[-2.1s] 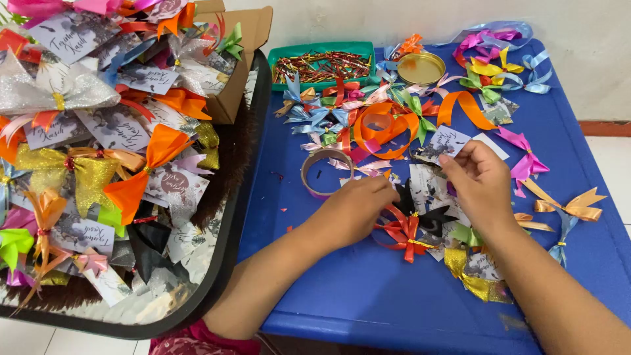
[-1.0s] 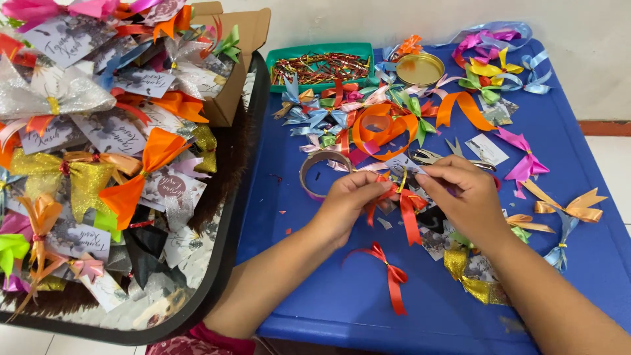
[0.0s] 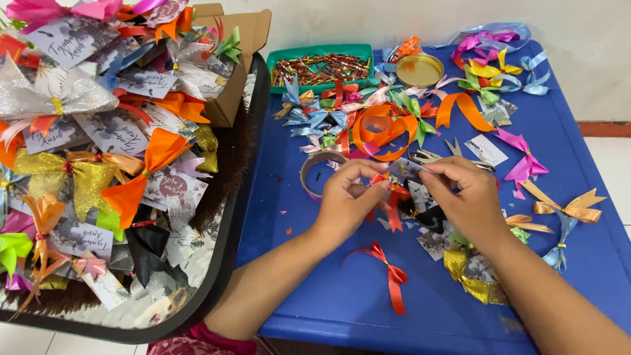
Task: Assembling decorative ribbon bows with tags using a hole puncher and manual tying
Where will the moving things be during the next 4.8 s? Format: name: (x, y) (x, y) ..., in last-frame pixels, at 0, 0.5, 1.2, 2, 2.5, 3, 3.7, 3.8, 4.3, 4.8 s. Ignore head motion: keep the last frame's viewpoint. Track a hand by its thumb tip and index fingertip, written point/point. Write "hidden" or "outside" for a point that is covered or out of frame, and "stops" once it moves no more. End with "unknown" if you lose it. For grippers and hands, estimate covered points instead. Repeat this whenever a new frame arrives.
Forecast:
printed thank-you tag with clear packet: (405, 171) (404, 173) (396, 180) (399, 191) (417, 177) (395, 194) (384, 199) (383, 198) (391, 208) (384, 205)
red ribbon bow with gold tie: (390, 189) (377, 184) (374, 191) (370, 184) (390, 167) (403, 183) (392, 183) (391, 182) (394, 195) (390, 188)
left hand: (386, 183)/(383, 181) (404, 205)/(401, 208) (404, 210)/(401, 217) (396, 204)/(401, 198) (407, 204)/(415, 186) (398, 191)/(380, 154) (388, 185)/(386, 177) (388, 185)/(387, 177) (396, 198)/(397, 191) (388, 188)/(391, 182)
right hand: (424, 177)/(420, 170) (415, 180)/(419, 174) (412, 184)/(405, 180) (398, 199)/(386, 198) (416, 180)/(402, 177) (411, 185)/(401, 193) (405, 196)/(402, 175) (403, 198)/(405, 171) (402, 192)/(400, 190) (394, 196)/(393, 198)

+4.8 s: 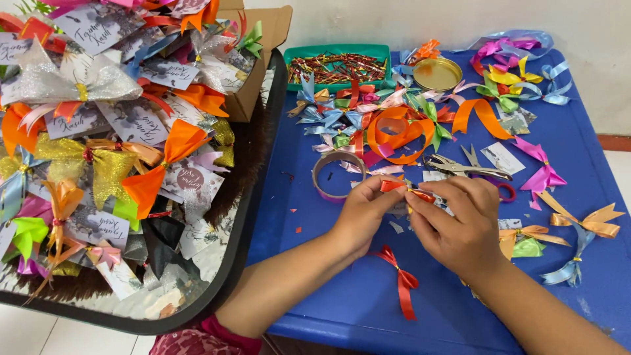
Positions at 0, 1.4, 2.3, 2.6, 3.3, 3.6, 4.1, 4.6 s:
printed thank-you tag with clear packet: (400, 207) (402, 204) (396, 214) (399, 228) (396, 242) (397, 237) (399, 230) (401, 223)
red ribbon bow with gold tie: (407, 190) (409, 189) (413, 201) (417, 215) (413, 228) (404, 210) (400, 201) (410, 205)
left hand: (404, 190)/(407, 185) (406, 188)/(404, 176) (402, 203)/(409, 193) (407, 217)/(412, 209) (401, 231)/(406, 223) (396, 210)/(402, 195) (399, 203)/(406, 180) (401, 210)/(407, 187)
right hand: (411, 199)/(411, 201) (414, 200)/(419, 182) (430, 212)/(423, 195) (438, 212)/(426, 205) (423, 226)/(419, 216) (420, 207)/(414, 200) (414, 209)/(419, 188) (418, 215)/(417, 204)

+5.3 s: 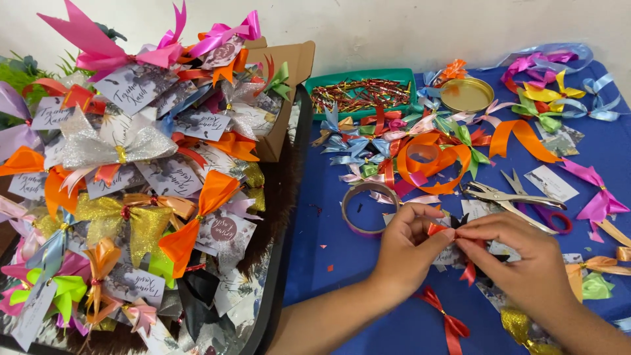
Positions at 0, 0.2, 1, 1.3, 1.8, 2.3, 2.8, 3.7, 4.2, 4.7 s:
printed thank-you tag with clear packet: (449, 254) (447, 250) (440, 233) (445, 227) (432, 222) (441, 223) (436, 223) (437, 219) (436, 217) (454, 220)
red ribbon bow with gold tie: (455, 237) (459, 238) (447, 214) (451, 213) (438, 197) (456, 195) (454, 192) (454, 188) (452, 183) (453, 201)
left hand: (447, 237)/(440, 216) (457, 241)/(450, 218) (438, 218)/(429, 199) (440, 218)/(433, 202) (425, 205)/(416, 187) (440, 218)/(428, 186) (430, 209)/(425, 192) (428, 205)/(421, 189) (425, 207)/(416, 182) (439, 225)/(431, 192)
right hand: (464, 253)/(461, 236) (466, 250)/(464, 235) (462, 239)/(459, 240) (477, 232)/(468, 227) (492, 213)/(482, 210) (481, 222)/(469, 225) (477, 223)/(472, 228) (479, 223)/(474, 220) (474, 236)/(500, 191) (466, 232)/(483, 196)

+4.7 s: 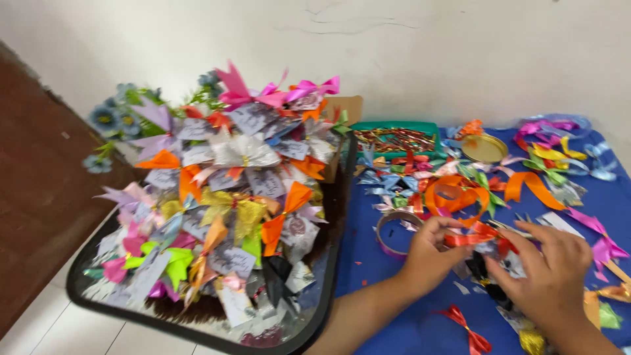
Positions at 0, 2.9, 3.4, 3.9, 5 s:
slim red ribbon bow: (468, 330) (468, 330) (468, 330) (489, 326) (485, 280)
gold glitter bow with tag: (531, 342) (534, 336) (506, 254) (520, 282) (501, 249)
black ribbon bow with tag: (484, 278) (484, 287) (468, 239) (468, 239) hidden
metal hole puncher: (515, 231) (515, 231) (505, 207) stops
scissors with purple and red handles: (547, 246) (547, 246) (522, 217) stops
peach ribbon bow with tag: (601, 294) (575, 284) (556, 223) stops
light green ribbon bow: (607, 317) (558, 309) (549, 239) (537, 236) (537, 236)
left hand: (468, 254)/(460, 227) (474, 291)/(478, 271) (489, 315)/(502, 285) (490, 325)/(502, 296) (481, 264)/(489, 239)
right hand: (492, 263)/(506, 232) (536, 328)/(537, 303) (500, 269)/(510, 244) unknown

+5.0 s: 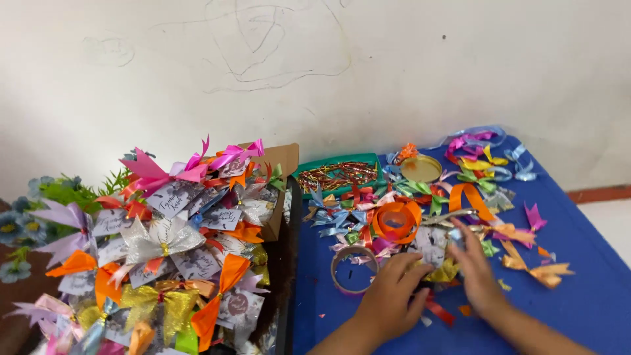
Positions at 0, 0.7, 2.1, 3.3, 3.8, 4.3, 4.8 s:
slim red ribbon bow: (434, 307) (417, 314) stops
light blue ribbon bow: (455, 235) (410, 285) (419, 271) (417, 271) (417, 264) (421, 274) (431, 291)
gold glitter bow with tag: (444, 271) hidden (433, 305) stops
left hand: (426, 293)/(429, 266) (424, 292)/(422, 268) (416, 275)/(421, 274) (411, 273)/(420, 277) (404, 266)/(416, 276) (415, 276)/(421, 282) (421, 293)/(419, 307)
right hand: (452, 252)/(450, 223) (428, 301)/(416, 292) (431, 283)/(429, 263) (434, 284)/(423, 274) (436, 281)/(434, 274) (432, 285)/(426, 274) (443, 277)/(432, 274)

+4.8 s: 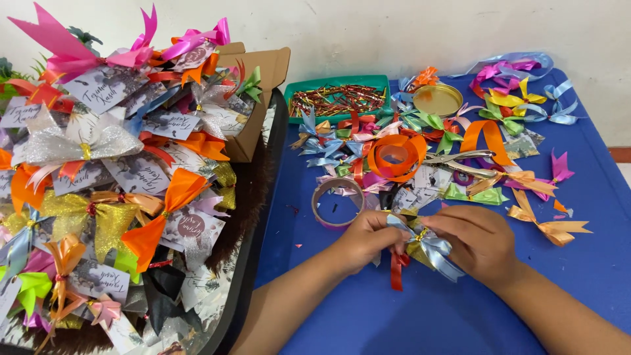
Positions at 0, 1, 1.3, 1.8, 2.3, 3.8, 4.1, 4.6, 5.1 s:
light blue ribbon bow: (419, 237) (397, 213) (400, 218) (407, 221) (406, 221) (410, 216) (411, 218) (405, 211) (403, 225)
left hand: (408, 238)/(402, 253) (407, 220)/(413, 219) (409, 221)/(421, 220) (415, 223)/(422, 225) (414, 221)/(421, 225) (405, 214)/(405, 210) (418, 230)/(413, 208) (406, 211)/(402, 205) (404, 227)/(400, 216)
right hand: (436, 223)/(425, 218) (416, 229)/(419, 224) (416, 230)/(418, 227) (422, 222)/(422, 227) (419, 218)/(423, 221) (415, 224)/(417, 211) (416, 221)/(419, 210) (428, 209)/(422, 204) (423, 228)/(429, 240)

